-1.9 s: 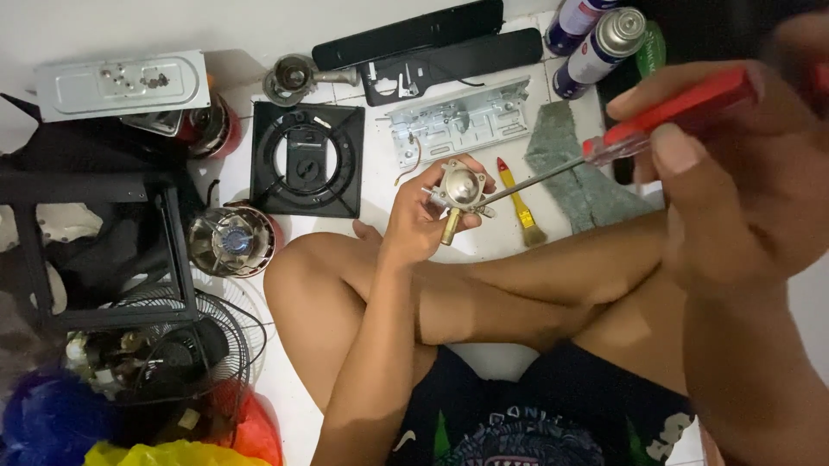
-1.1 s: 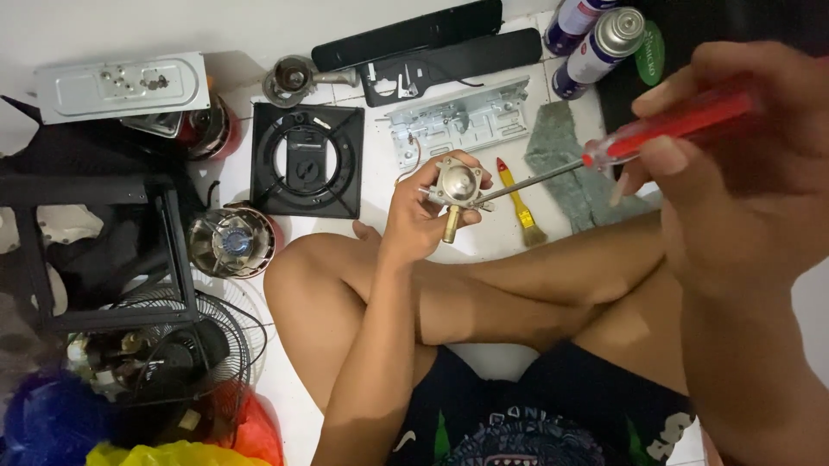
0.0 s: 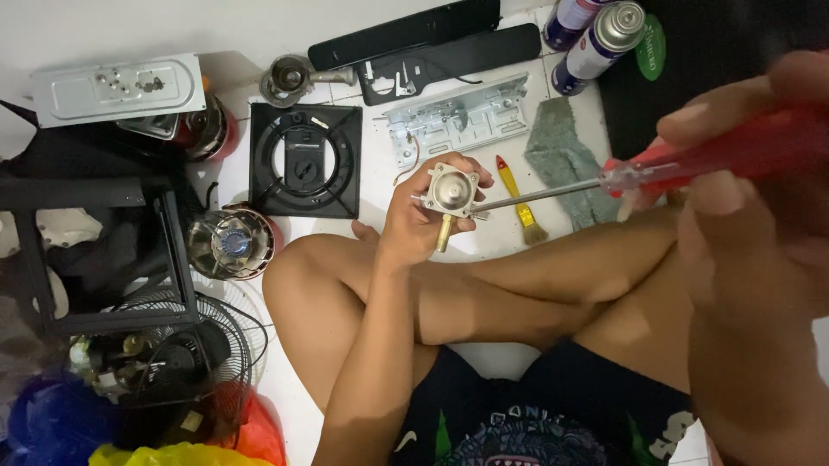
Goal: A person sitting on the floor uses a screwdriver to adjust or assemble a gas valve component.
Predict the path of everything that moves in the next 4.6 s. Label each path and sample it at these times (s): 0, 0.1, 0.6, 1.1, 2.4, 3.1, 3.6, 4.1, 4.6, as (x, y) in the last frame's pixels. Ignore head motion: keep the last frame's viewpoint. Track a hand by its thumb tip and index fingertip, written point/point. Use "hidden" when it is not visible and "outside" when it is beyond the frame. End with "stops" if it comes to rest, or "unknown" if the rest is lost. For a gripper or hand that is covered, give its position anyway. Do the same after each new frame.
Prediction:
red-handled screwdriver: (635, 176) (637, 181) (632, 186) (628, 185) (589, 213) (584, 190) (581, 193) (584, 197) (576, 188)
right hand: (706, 167)/(775, 68) (709, 170)/(777, 70) (710, 189)/(770, 79) (703, 186)/(742, 95) (620, 242)/(692, 143) (607, 205)/(666, 127) (596, 207)/(633, 130) (545, 197)/(624, 178) (569, 207)/(611, 142)

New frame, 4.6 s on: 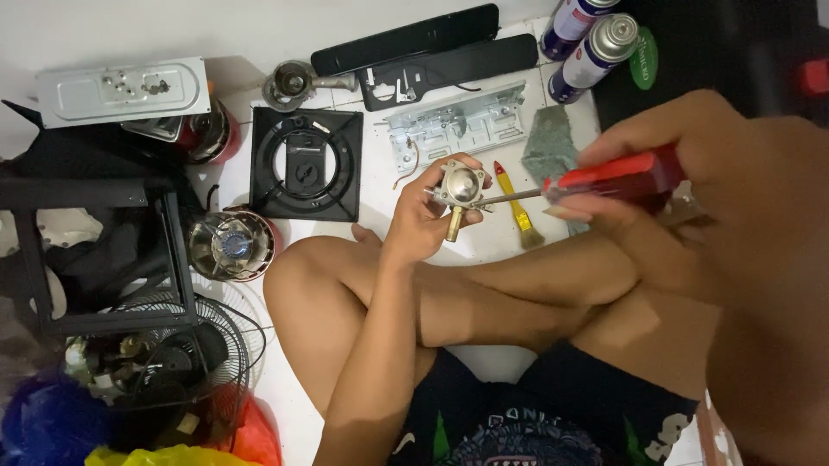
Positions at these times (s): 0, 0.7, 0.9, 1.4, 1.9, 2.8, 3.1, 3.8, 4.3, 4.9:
red-handled screwdriver: (574, 186) (588, 161) (587, 153) (608, 152) (582, 130) (598, 154) (598, 155) (604, 162) (603, 158) (592, 178)
right hand: (567, 205)/(608, 142) (620, 151)/(620, 121) (605, 136)/(640, 90) (656, 128)/(683, 57) (598, 128)/(633, 51) (634, 160)/(671, 85) (624, 156)/(673, 92) (616, 137)/(657, 123) (624, 170)/(656, 121) (612, 174)/(654, 156)

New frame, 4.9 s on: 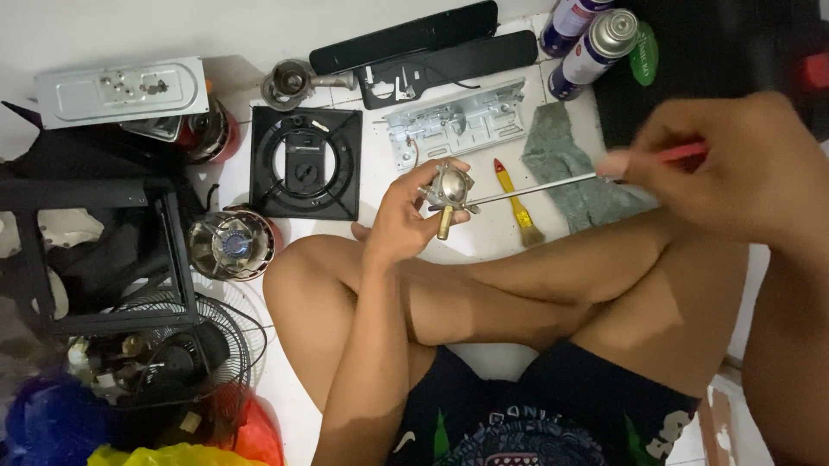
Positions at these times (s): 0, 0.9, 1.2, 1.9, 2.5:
silver gas valve with brass stem: (448, 188) (442, 189) (440, 190) (432, 202) (433, 206)
red-handled screwdriver: (591, 176) (580, 186) (581, 188) (559, 224) (556, 213)
left hand: (471, 221)/(465, 168) (463, 221)/(459, 171) (459, 224)/(457, 175) (448, 235)/(451, 187) (436, 233)/(451, 197)
right hand: (610, 172)/(653, 153) (616, 163)/(662, 204) (630, 204)/(633, 172) (599, 231)/(600, 217) (594, 223)/(588, 202)

